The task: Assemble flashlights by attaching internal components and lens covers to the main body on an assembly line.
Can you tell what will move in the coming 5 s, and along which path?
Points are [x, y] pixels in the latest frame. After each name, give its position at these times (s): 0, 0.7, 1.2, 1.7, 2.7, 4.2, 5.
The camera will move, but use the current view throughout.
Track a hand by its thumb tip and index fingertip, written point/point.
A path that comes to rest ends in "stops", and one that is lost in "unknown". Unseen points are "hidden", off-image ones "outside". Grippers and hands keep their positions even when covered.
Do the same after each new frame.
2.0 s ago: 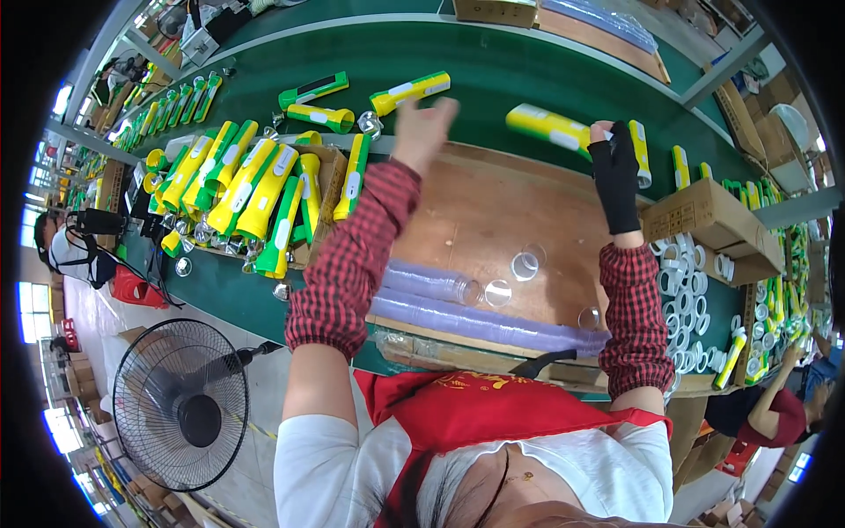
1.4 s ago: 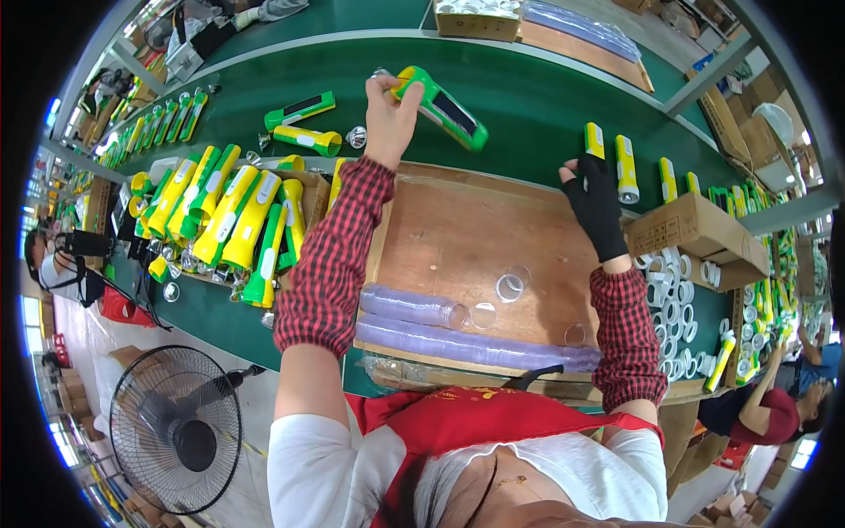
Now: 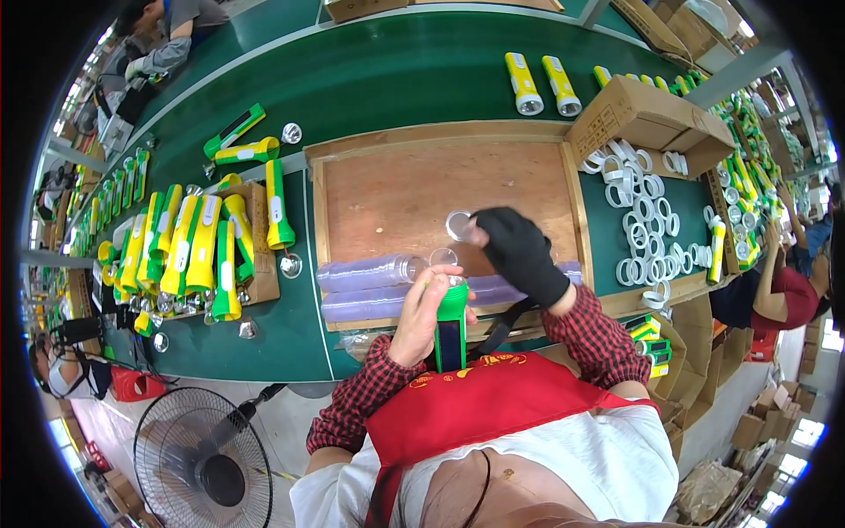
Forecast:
yellow and green flashlight: [450, 325] [456, 335] [454, 339] [457, 347] [474, 305] [429, 218] [438, 147]
white plastic ring: hidden hidden [456, 292] [464, 314] [512, 249] hidden [490, 116]
clear round lens: [461, 227] [453, 295] hidden hidden hidden hidden hidden
left hand: [441, 276]/[458, 272] [463, 297]/[470, 289] [466, 302]/[475, 287] [437, 287]/[482, 291] [487, 334]/[496, 324] [442, 247]/[417, 224] [383, 185]/[357, 157]
right hand: [478, 240]/[477, 226] [594, 163]/[599, 148] [469, 303]/[460, 287] [454, 336]/[458, 310] [482, 276]/[480, 249] [445, 162]/[444, 184] [489, 92]/[472, 104]

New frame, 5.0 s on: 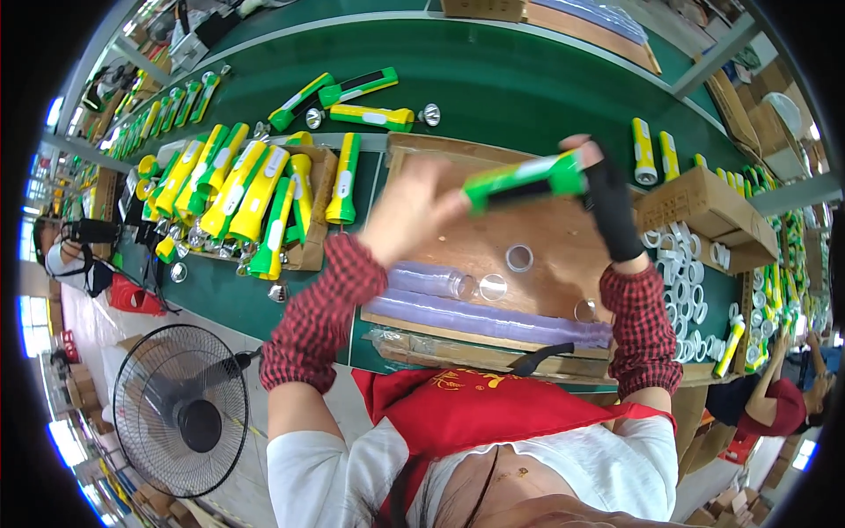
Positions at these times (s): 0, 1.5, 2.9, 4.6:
yellow and green flashlight: [526, 182] [653, 156] stops
yellow and green flashlight: [372, 117] [508, 357] [503, 366] [568, 313]
white plastic ring: [581, 169] [652, 178] stops
left hand: [461, 200]/[442, 163] [517, 306]/[524, 299] [509, 324]/[515, 320] [547, 332]/[541, 291]
right hand: [588, 147]/[567, 151] [526, 321]/[518, 303] [657, 243]/[669, 226] [559, 279]/[575, 259]

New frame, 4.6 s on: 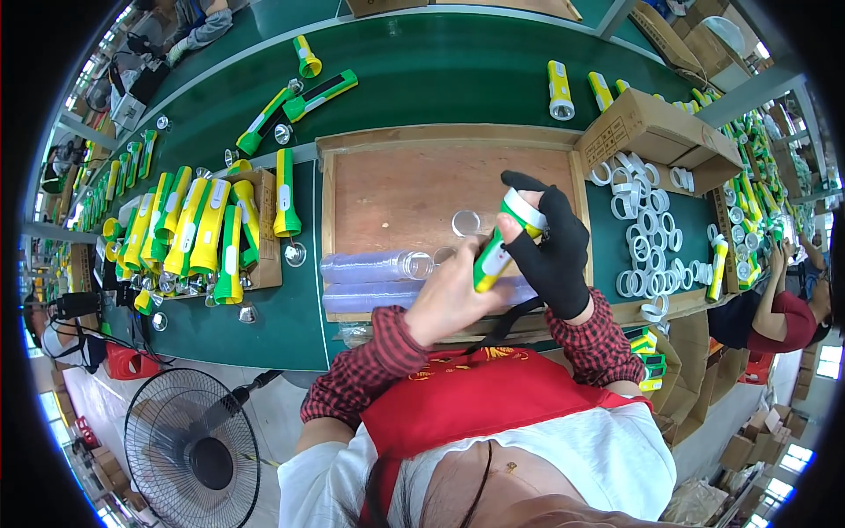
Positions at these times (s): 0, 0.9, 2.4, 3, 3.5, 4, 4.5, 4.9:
yellow and green flashlight: [496, 253] [475, 258] [474, 276] [469, 218] [436, 225] [481, 65] [508, 57] [540, 85]
yellow and green flashlight: [321, 95] [321, 95] [321, 95] [321, 95] [321, 95] [321, 95] [343, 29] [431, 224]
white plastic ring: [524, 209] [502, 222] [516, 228] [505, 192] [475, 173] [518, 64] [530, 81] [546, 106]
left hand: [507, 288]/[493, 249] [478, 282]/[472, 249] [483, 303]/[486, 292] [470, 254]/[450, 226] [469, 269]/[461, 261] [362, 97]/[339, 96] [369, 61]/[357, 64] [460, 198]/[451, 176]
right hand: [499, 229]/[511, 206] [478, 234]/[485, 212] [523, 220]/[490, 226] [511, 163]/[478, 194] [491, 178]/[456, 185] [513, 71]/[519, 63] [499, 91]/[506, 84] [468, 155]/[457, 151]

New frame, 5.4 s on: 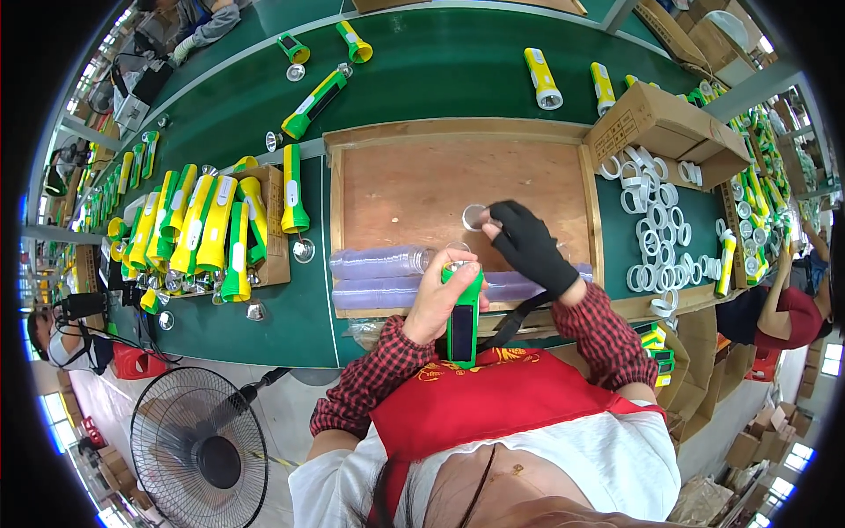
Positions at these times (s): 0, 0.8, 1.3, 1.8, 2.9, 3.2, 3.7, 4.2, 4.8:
yellow and green flashlight: [462, 317] [477, 320] [469, 328] [469, 340] [493, 250] [489, 274] [492, 268] [517, 57] [555, 82]
yellow and green flashlight: [314, 104] [314, 104] [314, 104] [314, 104] [314, 104] [314, 104] [314, 104] [314, 104] [396, 100]
white plastic ring: hidden hidden [620, 164] [470, 302] [520, 224] [535, 235] [531, 214] [542, 63] [560, 103]
clear round lens: [477, 216] [483, 276] [470, 289] hidden hidden hidden hidden hidden hidden
left hand: [473, 266]/[477, 261] [491, 274]/[496, 268] [482, 294]/[487, 284] [463, 305]/[499, 291] [499, 282]/[486, 256] [502, 300]/[495, 279] [510, 294]/[507, 275] [340, 106]/[338, 111] [375, 77]/[363, 79]
right hand: [488, 236]/[488, 220] [505, 291]/[491, 270] [615, 171]/[619, 158] [477, 320]/[476, 302] [500, 239]/[511, 211] [509, 254]/[504, 220] [546, 200]/[508, 205] [526, 67]/[539, 57] [494, 96]/[490, 96]

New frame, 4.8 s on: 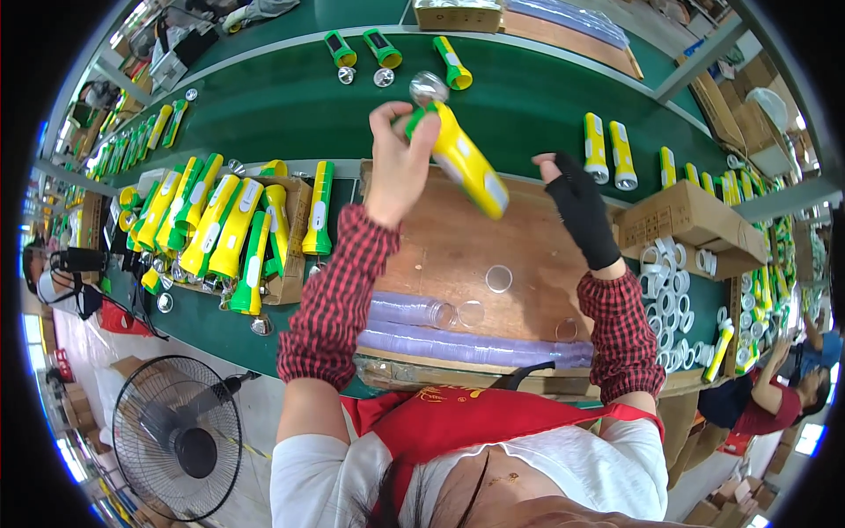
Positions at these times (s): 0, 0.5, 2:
yellow and green flashlight: [458, 158] [479, 361] [475, 388]
left hand: [437, 119]/[422, 114] [491, 306]/[500, 298] [489, 345]/[490, 334]
right hand: [549, 166]/[544, 163] [508, 322]/[504, 313] [650, 268]/[658, 257]

